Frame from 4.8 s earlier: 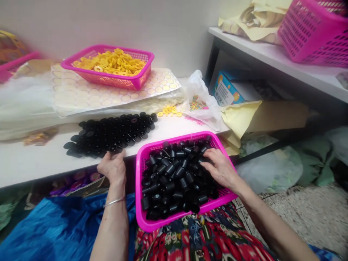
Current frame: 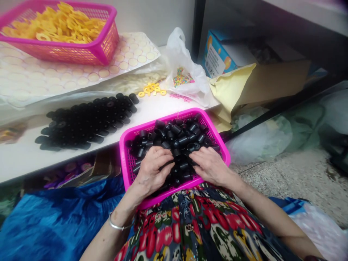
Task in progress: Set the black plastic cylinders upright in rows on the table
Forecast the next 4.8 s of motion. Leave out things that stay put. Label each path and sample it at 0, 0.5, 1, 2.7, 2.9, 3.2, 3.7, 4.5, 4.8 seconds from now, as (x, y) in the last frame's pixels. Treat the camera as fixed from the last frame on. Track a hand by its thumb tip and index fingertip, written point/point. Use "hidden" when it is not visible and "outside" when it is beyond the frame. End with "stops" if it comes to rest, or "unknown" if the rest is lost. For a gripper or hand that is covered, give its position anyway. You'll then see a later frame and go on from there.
black plastic cylinder: hidden (171, 157) (173, 161) (102, 141) (105, 138) (109, 136) stops
black plastic cylinder: (194, 149) (204, 154) (198, 159) hidden hidden hidden hidden hidden hidden
black plastic cylinder: hidden hidden hidden hidden hidden hidden (181, 140) (190, 150) (187, 151)
left hand: (173, 162)/(176, 160) (171, 177)/(178, 172) (175, 166)/(173, 154) (112, 139)/(104, 138) (114, 137)/(109, 136) (134, 150)/(134, 146) (162, 160)/(162, 153) (176, 163)/(175, 158) (170, 159)/(171, 151)
right hand: (196, 164)/(190, 160) (200, 162)/(200, 150) (194, 166)/(190, 153) (192, 154)/(189, 147) (186, 151)/(179, 147) (172, 151)/(164, 151) (179, 147)/(175, 136) (189, 155)/(185, 146) (185, 157)/(181, 147)

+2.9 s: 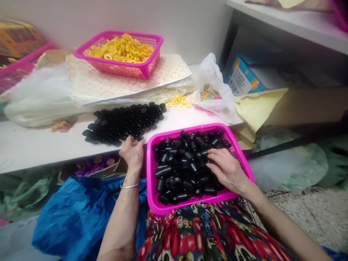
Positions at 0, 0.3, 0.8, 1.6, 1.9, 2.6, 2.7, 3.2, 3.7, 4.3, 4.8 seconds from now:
black plastic cylinder: hidden hidden hidden hidden hidden hidden hidden hidden (184, 159) (193, 162) (195, 166)
black plastic cylinder: hidden hidden (208, 151) (215, 163) (214, 164) (217, 160) (217, 160) (231, 164) (227, 162) (211, 164) (208, 166)
left hand: (143, 139)/(138, 138) (162, 154)/(162, 150) (186, 168)/(187, 161) (197, 174)/(197, 168) (197, 169)/(197, 161) (185, 170)/(182, 157) (183, 172)/(183, 159) (186, 166)/(190, 168) (187, 165)/(189, 155) (198, 169)/(200, 160) (199, 173)/(203, 164)
right hand: (210, 163)/(205, 158) (195, 161)/(187, 160) (206, 158)/(202, 147) (214, 168)/(211, 158) (212, 170)/(208, 158) (214, 165)/(212, 155) (214, 164)/(212, 155) (229, 168)/(230, 158) (224, 167)/(224, 156) (210, 169)/(205, 158) (207, 171)/(201, 158)

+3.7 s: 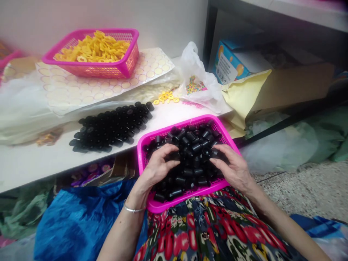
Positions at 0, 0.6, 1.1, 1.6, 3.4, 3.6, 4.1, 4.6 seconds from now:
black plastic cylinder: (174, 156) (182, 158) (183, 162) (178, 157) hidden hidden hidden hidden
black plastic cylinder: (216, 154) (198, 158) (196, 160) hidden hidden hidden hidden hidden
black plastic cylinder: hidden hidden hidden hidden (216, 151) (216, 155) (207, 158) (197, 160)
left hand: (178, 162)/(179, 151) (187, 164)/(189, 155) (189, 168)/(192, 159) (185, 164)/(184, 153) (113, 154)/(108, 152) (162, 162)/(157, 165) (172, 166)/(172, 166) (184, 173)/(180, 160)
right hand: (213, 159)/(212, 148) (198, 163)/(192, 153) (196, 165)/(188, 153) (183, 177)/(182, 137) (213, 156)/(215, 144) (213, 160)/(214, 149) (205, 164)/(203, 152) (197, 163)/(189, 154)

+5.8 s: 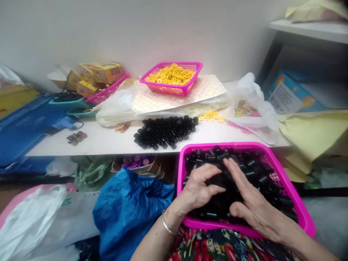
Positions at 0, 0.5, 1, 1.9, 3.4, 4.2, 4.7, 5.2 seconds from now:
black plastic cylinder: (215, 179) (133, 149) hidden hidden hidden hidden hidden hidden
black plastic cylinder: hidden hidden hidden (210, 170) (226, 171) (229, 180) hidden hidden
left hand: (228, 191)/(227, 174) (141, 143)/(138, 147) (149, 146)/(147, 147) (211, 174)/(213, 175) (228, 171)/(226, 165) (240, 190)/(245, 174) unknown
right hand: (227, 203)/(230, 164) (257, 190)/(254, 181) (221, 169)/(214, 163) (252, 171)/(250, 171) (239, 183)/(235, 167) (229, 190)/(229, 164) (258, 179)/(259, 172) (242, 163)/(239, 158)

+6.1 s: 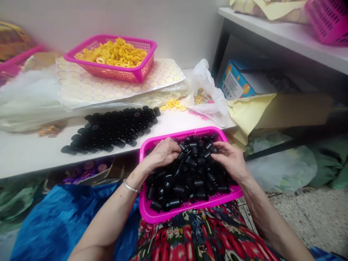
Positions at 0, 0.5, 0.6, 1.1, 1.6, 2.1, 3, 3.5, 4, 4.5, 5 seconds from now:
black plastic cylinder: (214, 150) (218, 149) (219, 150) (228, 155) (215, 167) (234, 163) (217, 157) (214, 161) hidden hidden hidden
black plastic cylinder: hidden hidden hidden hidden hidden hidden (201, 154) (203, 158) (196, 153) (140, 132) (144, 131)
left hand: (176, 154)/(179, 157) (193, 154)/(199, 154) (195, 154)/(199, 151) (202, 148)/(205, 150) (192, 145)/(194, 146) (198, 151)/(201, 151) (205, 161)/(206, 150) (208, 167)/(213, 160) (205, 161)/(205, 149) (145, 133)/(141, 128) (149, 133)/(142, 137)
right hand: (212, 154)/(214, 145) (217, 154)/(219, 144) (219, 154)/(220, 144) (224, 159)/(224, 150) (214, 172)/(212, 162) (230, 166)/(233, 157) (214, 162)/(216, 149) (214, 165)/(205, 152) (198, 178)/(207, 143) (223, 157)/(222, 152) (218, 152)/(218, 148)

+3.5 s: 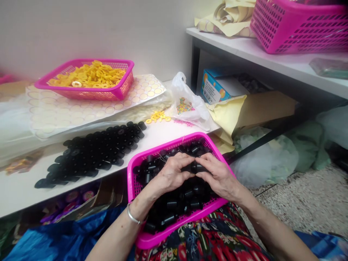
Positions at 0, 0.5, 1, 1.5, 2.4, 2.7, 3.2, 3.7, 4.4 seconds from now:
black plastic cylinder: (189, 167) (181, 163) (125, 150) (130, 148) hidden hidden hidden hidden hidden
left hand: (195, 175)/(199, 167) (190, 170)/(189, 158) (131, 150)/(127, 146) (136, 150)/(129, 155) (181, 169)/(182, 165) (175, 170)/(177, 163) (176, 170)/(177, 162) (176, 174)/(176, 162) (189, 168)/(193, 171)
right hand: (200, 172)/(190, 161) (186, 189)/(189, 152) (209, 161)/(209, 157) (205, 157)/(204, 154) (197, 167)/(195, 152) (205, 153)/(201, 144) (204, 163)/(202, 157) (199, 166)/(195, 164) (223, 171)/(223, 158)

